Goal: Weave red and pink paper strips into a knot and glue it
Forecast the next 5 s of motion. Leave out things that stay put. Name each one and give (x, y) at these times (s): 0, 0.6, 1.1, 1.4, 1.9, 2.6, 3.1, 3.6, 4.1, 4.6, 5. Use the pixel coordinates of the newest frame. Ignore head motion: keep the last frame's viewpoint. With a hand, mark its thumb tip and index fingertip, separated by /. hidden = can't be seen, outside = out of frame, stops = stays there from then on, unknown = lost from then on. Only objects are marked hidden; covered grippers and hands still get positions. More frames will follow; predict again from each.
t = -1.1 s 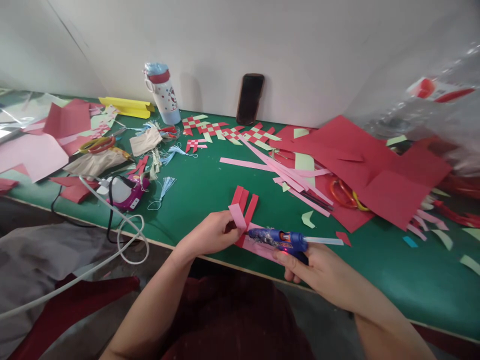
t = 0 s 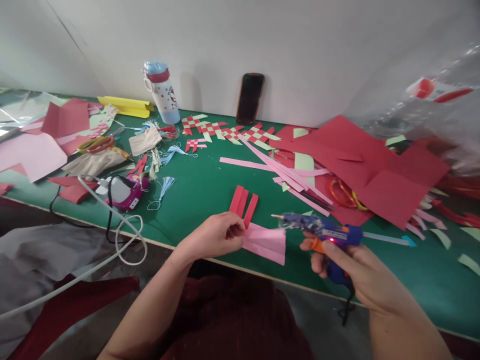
blue hot glue gun: (327, 234) (350, 226) (350, 226) (342, 226) (327, 218) stops
left hand: (237, 237)/(244, 234) (238, 241)/(249, 241) (251, 263)/(248, 235) (252, 265)/(248, 234) (238, 278)/(244, 252) (242, 284)/(243, 248) (246, 289)/(240, 240) (244, 253)/(247, 227) (245, 251)/(242, 217) (247, 278)/(251, 234) (248, 282)/(251, 233)
right hand: (320, 240)/(307, 244) (352, 229)/(334, 227) (351, 230)/(332, 228) (339, 228)/(324, 227) (325, 213)/(319, 231) (269, 264)/(258, 246) (265, 266)/(257, 245) (261, 274)/(254, 249) (258, 292)/(250, 268) (271, 279)/(262, 256) (265, 227)/(269, 210)

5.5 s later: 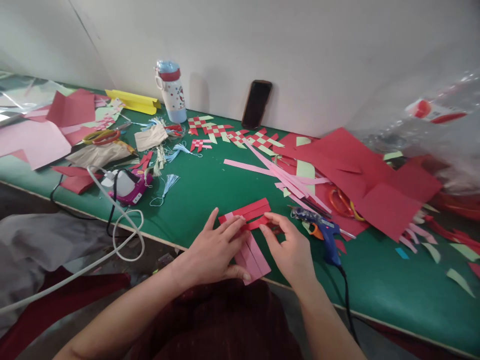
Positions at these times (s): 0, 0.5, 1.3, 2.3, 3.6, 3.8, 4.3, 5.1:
blue hot glue gun: (323, 227) (323, 227) (323, 226) (359, 232) (288, 232) (288, 231) (290, 233) (369, 231)
left hand: (253, 281)/(249, 238) (251, 239)/(249, 225) (233, 232)/(249, 232) (234, 232)/(249, 233) (236, 232)/(245, 234) (237, 232)/(245, 234) (237, 232)/(245, 234) (246, 234)/(250, 231)
right hand: (265, 224)/(265, 215) (267, 228)/(264, 220) (319, 233)/(335, 235) (363, 245)/(346, 233) (287, 240)/(283, 247) (286, 240)/(283, 247) (286, 240)/(283, 248) (352, 236)/(345, 242)

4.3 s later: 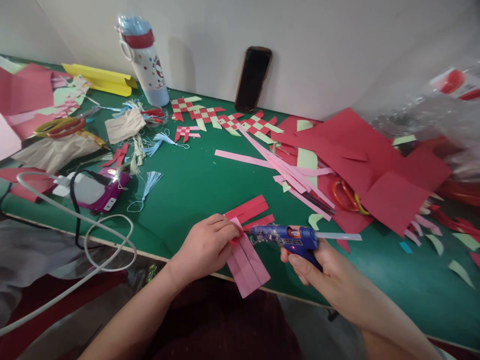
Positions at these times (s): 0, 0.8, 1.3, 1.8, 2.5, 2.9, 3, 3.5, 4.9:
blue hot glue gun: (292, 239) (389, 238) (360, 230) (348, 237) (347, 239) (347, 239) (347, 239) (347, 239) (343, 235)
red and pink woven paper strips: (245, 244) (246, 242) (247, 242) (246, 244) (242, 239) (243, 240) (242, 244) (237, 253) (236, 256)
left hand: (230, 239)/(240, 241) (241, 242)/(246, 237) (240, 241)/(244, 236) (231, 252)/(237, 242) (241, 287)/(246, 244) (242, 289)/(247, 244) (240, 290)/(246, 247) (237, 271)/(237, 243) (220, 234)/(232, 236)
right hand: (287, 249)/(283, 254) (367, 245)/(355, 247) (353, 240)/(367, 215) (358, 248)/(362, 222) (255, 242)/(251, 222) (266, 236)/(266, 215) (268, 238)/(267, 216) (265, 238)/(258, 215) (351, 250)/(355, 229)

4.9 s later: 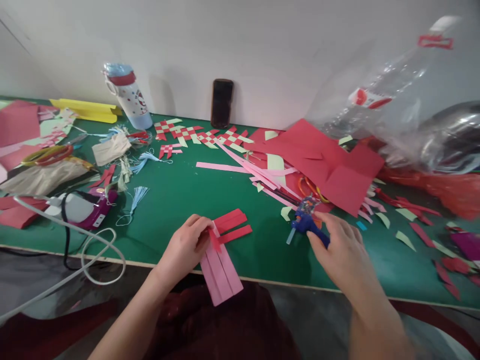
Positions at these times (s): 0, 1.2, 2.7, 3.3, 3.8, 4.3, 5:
blue hot glue gun: (307, 220) (250, 225) (247, 223) (313, 219) hidden hidden (241, 225)
left hand: (203, 233)/(214, 233) (201, 235)/(207, 235) (201, 235)/(208, 236) (206, 231)/(210, 232) (210, 230)/(214, 216) (206, 231)/(217, 225) (198, 236)/(207, 238)
right hand: (311, 230)/(313, 213) (248, 232)/(241, 218) (242, 227)/(237, 215) (302, 226)/(295, 223) unknown

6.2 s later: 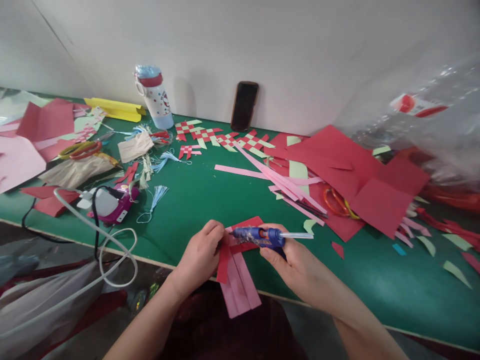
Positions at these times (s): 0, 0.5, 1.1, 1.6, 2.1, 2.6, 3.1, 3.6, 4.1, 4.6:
blue hot glue gun: (263, 238) (265, 240) (267, 240) (349, 235) (352, 223) (337, 224) (337, 224) (337, 224) (337, 224) (356, 229)
red and pink woven paper strips: (235, 259) (236, 259) (237, 260) (235, 258) (237, 256) (234, 253) (235, 252) (231, 249) (235, 254) (237, 256)
left hand: (214, 244)/(225, 247) (216, 244)/(225, 248) (214, 245)/(224, 247) (221, 241)/(224, 235) (222, 238)/(227, 241) (222, 254)/(225, 238) (222, 256)/(225, 237) (221, 255)/(225, 237) (218, 254)/(224, 242) (230, 233)/(235, 221)
right hand: (262, 244)/(252, 231) (263, 245)/(254, 232) (265, 245)/(256, 233) (335, 239)/(332, 222) (351, 231)/(365, 209) (238, 250)/(235, 228) (243, 239)/(243, 223) (237, 241)/(235, 224) (310, 232)/(309, 211) (345, 236)/(357, 220)

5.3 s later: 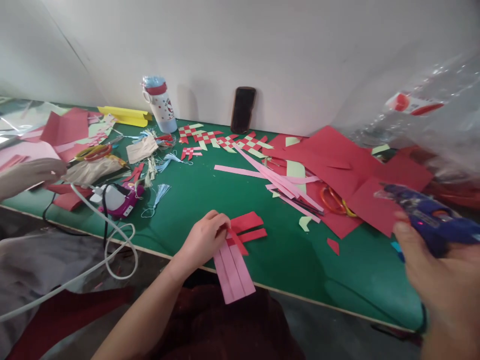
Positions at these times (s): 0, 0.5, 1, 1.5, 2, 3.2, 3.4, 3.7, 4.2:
blue hot glue gun: (435, 222) (262, 219) (252, 216) (253, 217) (253, 217) (329, 201) (347, 217) (365, 234) (346, 236)
red and pink woven paper strips: (233, 249) (231, 248) (231, 247) (231, 247) (231, 247) (231, 246) (233, 238) (232, 235) (232, 234)
left hand: (220, 229)/(229, 231) (216, 232)/(223, 235) (215, 233)/(222, 233) (216, 232)/(222, 233) (216, 232)/(222, 234) (219, 230)/(220, 230) (218, 228)/(223, 228) (213, 236)/(221, 235) (217, 250)/(220, 231)
right hand: (395, 227)/(392, 222) (266, 230)/(263, 236) (255, 228)/(251, 228) (256, 228)/(254, 232) (255, 227)/(252, 228) (333, 204)/(322, 212) unknown

